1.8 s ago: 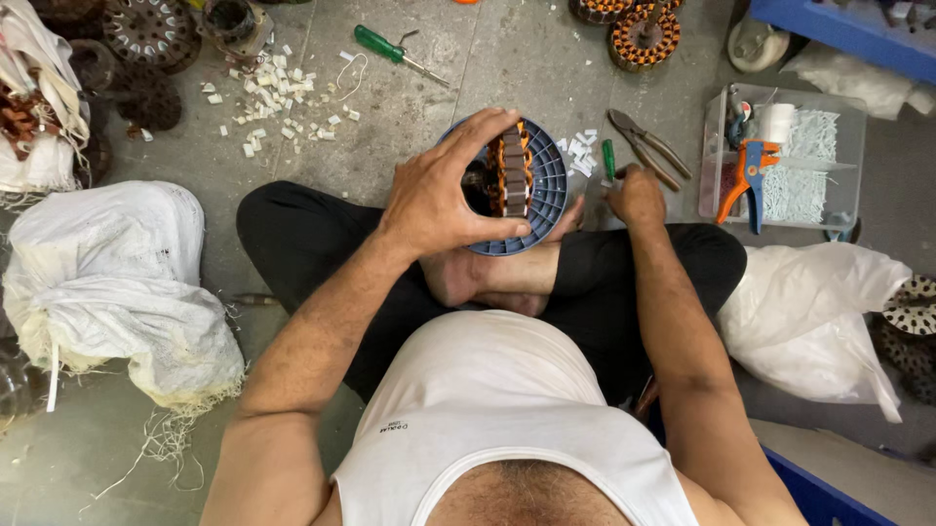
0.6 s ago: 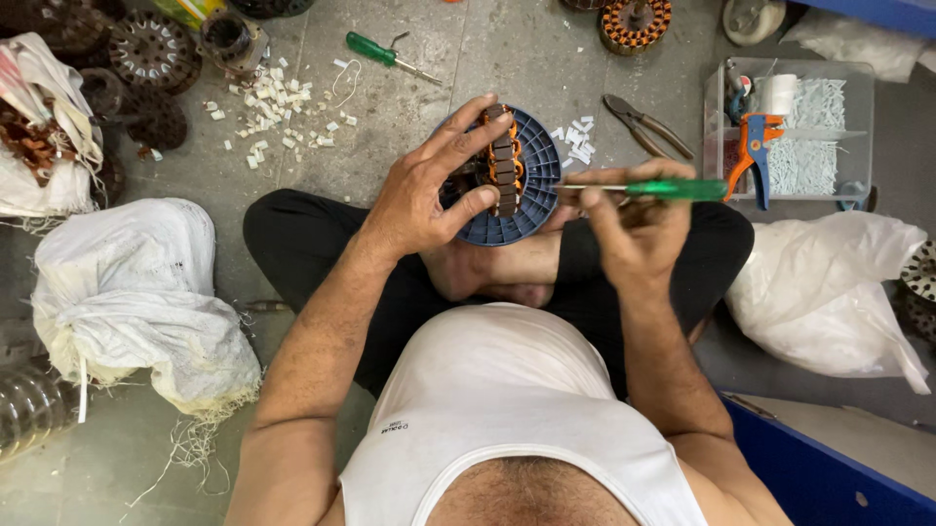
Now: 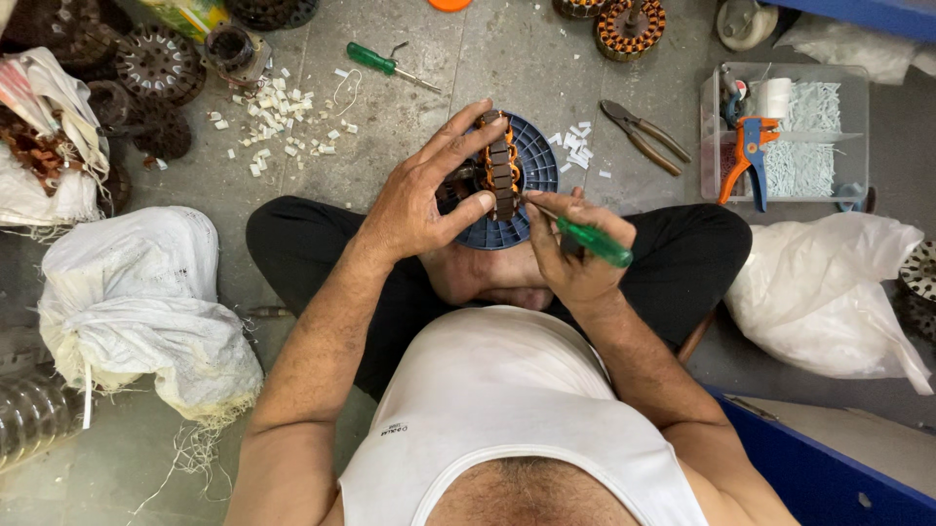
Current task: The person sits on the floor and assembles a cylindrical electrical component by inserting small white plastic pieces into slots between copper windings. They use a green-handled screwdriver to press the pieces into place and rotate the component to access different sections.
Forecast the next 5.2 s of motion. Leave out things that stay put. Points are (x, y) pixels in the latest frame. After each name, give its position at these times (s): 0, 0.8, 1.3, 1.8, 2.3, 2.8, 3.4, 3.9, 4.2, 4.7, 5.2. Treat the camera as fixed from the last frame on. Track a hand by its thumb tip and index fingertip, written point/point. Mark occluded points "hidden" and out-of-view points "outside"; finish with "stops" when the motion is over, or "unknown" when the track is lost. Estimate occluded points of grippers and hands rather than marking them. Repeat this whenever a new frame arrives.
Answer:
green-handled screwdriver: (581, 232) hidden (569, 250) hidden (316, 287) hidden (577, 176) (571, 182) hidden hidden hidden
left hand: (486, 205)/(498, 131) (485, 196)/(495, 133) (485, 197)/(495, 133) (485, 200)/(492, 133) (492, 206)/(497, 132) (488, 205)/(493, 130) (507, 217)/(487, 179) stops
right hand: (532, 212)/(579, 207) (540, 192)/(590, 173) (528, 212)/(546, 204) (526, 204)/(568, 188) (498, 199)/(526, 198) (522, 171)/(528, 152) (532, 185)/(568, 173) (527, 184)/(558, 177) (540, 175)/(577, 152) (537, 175)/(578, 151) (564, 172)/(600, 154)

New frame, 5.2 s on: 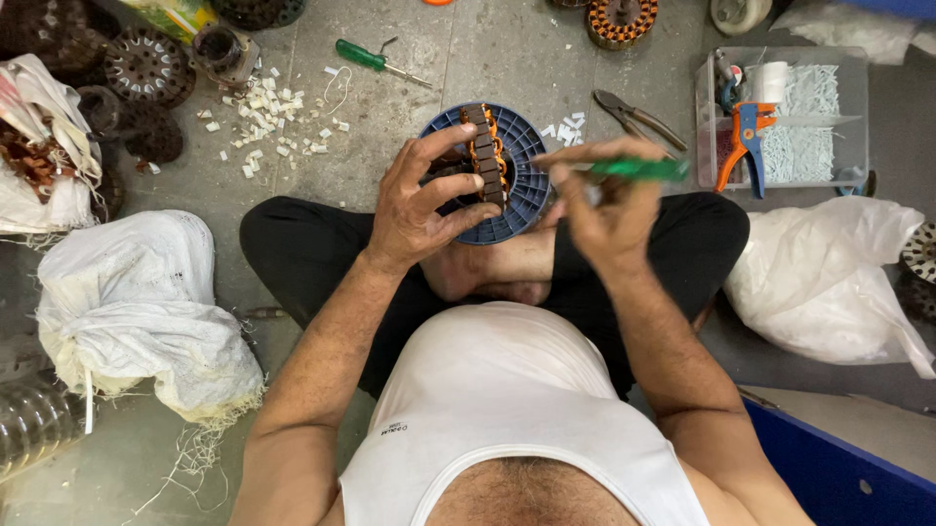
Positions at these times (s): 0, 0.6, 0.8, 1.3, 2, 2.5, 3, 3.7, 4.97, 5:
copper-wound motor stator: (486, 155) (496, 159) stops
green-handled screwdriver: hidden (668, 123) (666, 126) (611, 143) stops
small white plastic insert: hidden hidden hidden hidden (522, 276) (516, 278) (530, 212) (530, 185) (522, 181) (521, 182)
left hand: (499, 218)/(479, 181) (497, 220)/(459, 160) (483, 204)/(445, 156) (468, 226)/(453, 209) (512, 286)/(510, 273) (506, 289)/(505, 278) (510, 230)/(494, 213) (498, 193)/(501, 123) stops
right hand: (560, 170)/(595, 152) (636, 146)/(639, 138) (608, 162)/(627, 149) (601, 147)/(612, 146) (531, 279)/(527, 263) (528, 290)/(526, 270) (545, 219)/(542, 203) (537, 198)/(543, 182) (528, 187)/(527, 170) (527, 187)/(526, 169)

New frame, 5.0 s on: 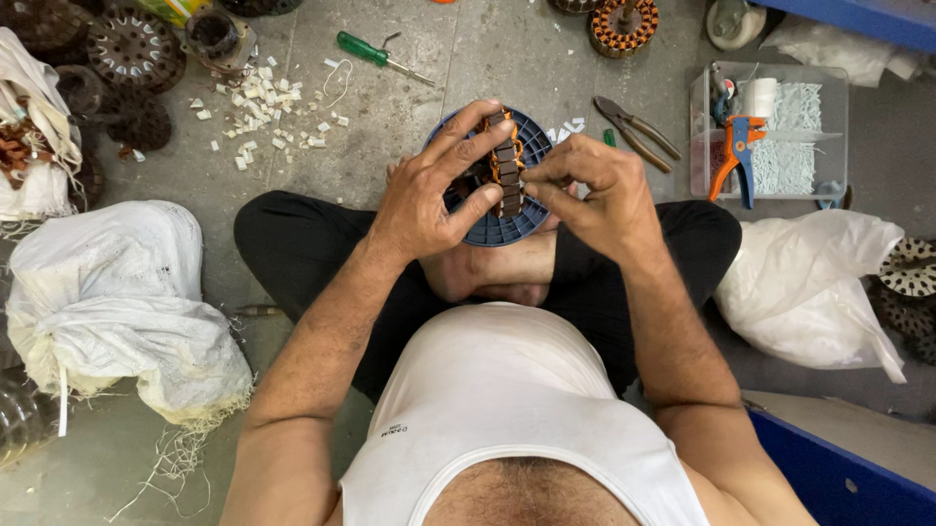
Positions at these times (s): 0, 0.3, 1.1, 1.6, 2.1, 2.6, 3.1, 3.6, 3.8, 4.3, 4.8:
copper-wound motor stator: (505, 164) (507, 164) (505, 162) (503, 164) (501, 163) (505, 166) (519, 171) (518, 165) (521, 163) (531, 162) (532, 162)
green-handled screwdriver: (610, 140) (610, 140) (610, 140) (610, 140) (610, 140) (617, 151) (619, 155) (673, 138) (661, 183) (635, 203) (631, 196)
left hand: (499, 195)/(507, 130) (499, 196)/(509, 129) (492, 197)/(504, 125) (492, 201)/(504, 124) (492, 201)/(500, 123) (507, 232)/(505, 119) (544, 224)/(551, 166) (545, 216)/(548, 162) (555, 208)/(555, 160) (558, 216)/(563, 166) (559, 208)/(562, 164)
right hand: (529, 188)/(529, 171) (523, 192)/(528, 178) (526, 192)/(527, 169) (525, 190)/(529, 174) (517, 189)/(521, 173) (557, 173)/(559, 160) (618, 181)/(635, 163) (633, 151)/(665, 129) (613, 179)/(661, 165) (584, 190)/(626, 180) (580, 184)/(621, 174)

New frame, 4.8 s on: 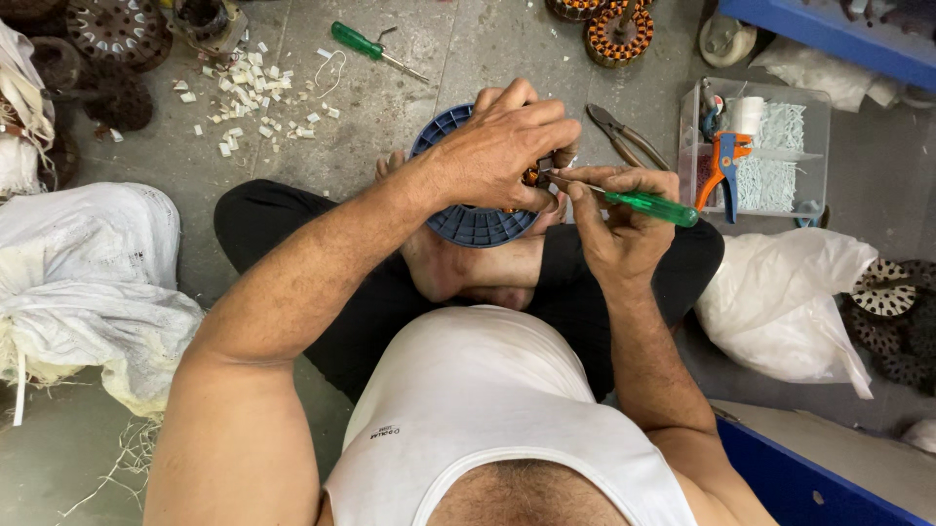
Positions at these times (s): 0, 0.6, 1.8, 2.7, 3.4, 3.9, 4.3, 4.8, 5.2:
copper-wound motor stator: (528, 164) (504, 168) (494, 162) (503, 157) (500, 169) (507, 165) stops
green-handled screwdriver: (629, 200) (611, 213) (558, 155) (583, 146) (654, 182) (626, 186) (603, 214) (621, 190) (624, 189)
left hand: (553, 210)/(559, 167) (521, 215)/(527, 143) (504, 224)/(508, 132) (530, 204)/(511, 105) (521, 202)/(528, 154) (522, 196)/(528, 152) (522, 191)/(536, 149) stops
right hand: (576, 187)/(618, 179) (570, 184)/(583, 176) (506, 178)/(526, 167) (531, 153)/(547, 135) (617, 178)/(612, 173) (571, 187)/(599, 173) (549, 194)/(574, 193) (561, 183)/(596, 173) (569, 183)/(603, 173)

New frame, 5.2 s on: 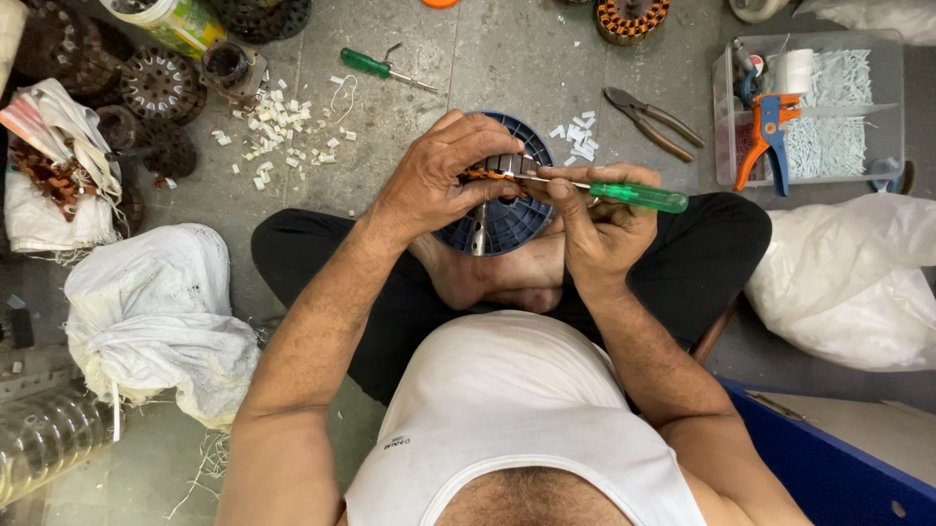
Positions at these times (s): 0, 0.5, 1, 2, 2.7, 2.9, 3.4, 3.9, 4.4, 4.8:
copper-wound motor stator: (494, 171) (497, 172) (468, 174) (455, 179) (489, 178) (480, 174) (484, 178) stops
green-handled screwdriver: (608, 191) (592, 206) (598, 206) (567, 209) (571, 233) (565, 239) (549, 244) (591, 233) (544, 277) (539, 275)
left hand: (516, 198)/(523, 153) (518, 200)/(525, 152) (476, 201)/(472, 153) (461, 201)/(456, 163) (504, 226)/(515, 148) (496, 226)/(445, 122) (503, 242)/(472, 124) (499, 244)/(473, 127) (504, 242)/(474, 125) (498, 238)/(475, 126)
right hand: (562, 186)/(597, 172) (543, 190)/(574, 184) (542, 199)/(581, 185) (515, 204)/(542, 189) (521, 212)/(535, 182) (513, 219)/(529, 190) (500, 229)/(519, 216) (554, 220)/(553, 190) (505, 252)/(524, 241) (504, 249)/(525, 245)

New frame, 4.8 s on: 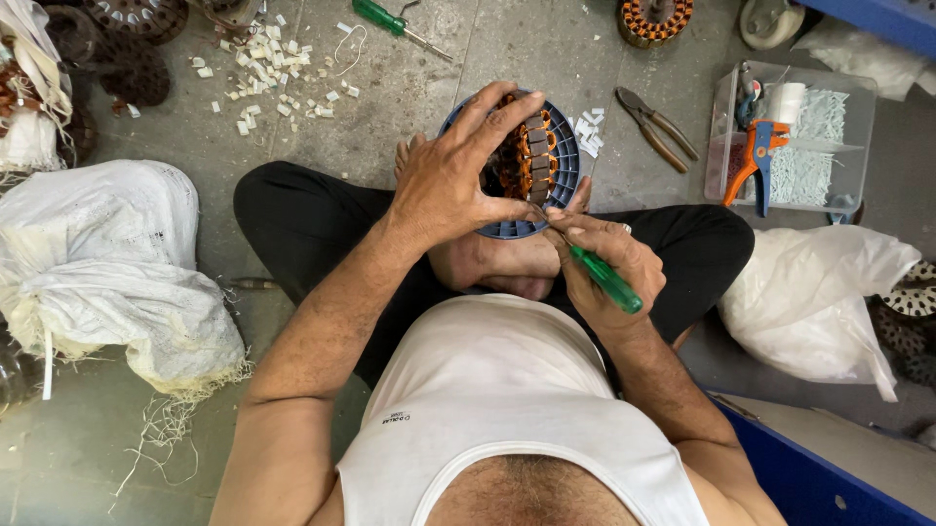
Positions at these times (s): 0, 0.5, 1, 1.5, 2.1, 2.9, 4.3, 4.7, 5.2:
green-handled screwdriver: (588, 262) (592, 268) (575, 264) (575, 226) (623, 238) (510, 243) (624, 232) (612, 232) (627, 189)
left hand: (528, 221)/(533, 103) (532, 225)/(534, 105) (530, 218)/(538, 104) (539, 221)/(534, 99) (534, 228)/(537, 102) (530, 207)/(537, 106) (524, 199)/(542, 100) stops
right hand: (551, 233)/(580, 230) (554, 232)/(577, 237) (542, 226)/(558, 228) (543, 213)/(556, 200) (576, 215)/(604, 208) (528, 214)/(518, 195) (580, 211)/(622, 207) (572, 207)/(610, 202) (576, 184)/(617, 172)

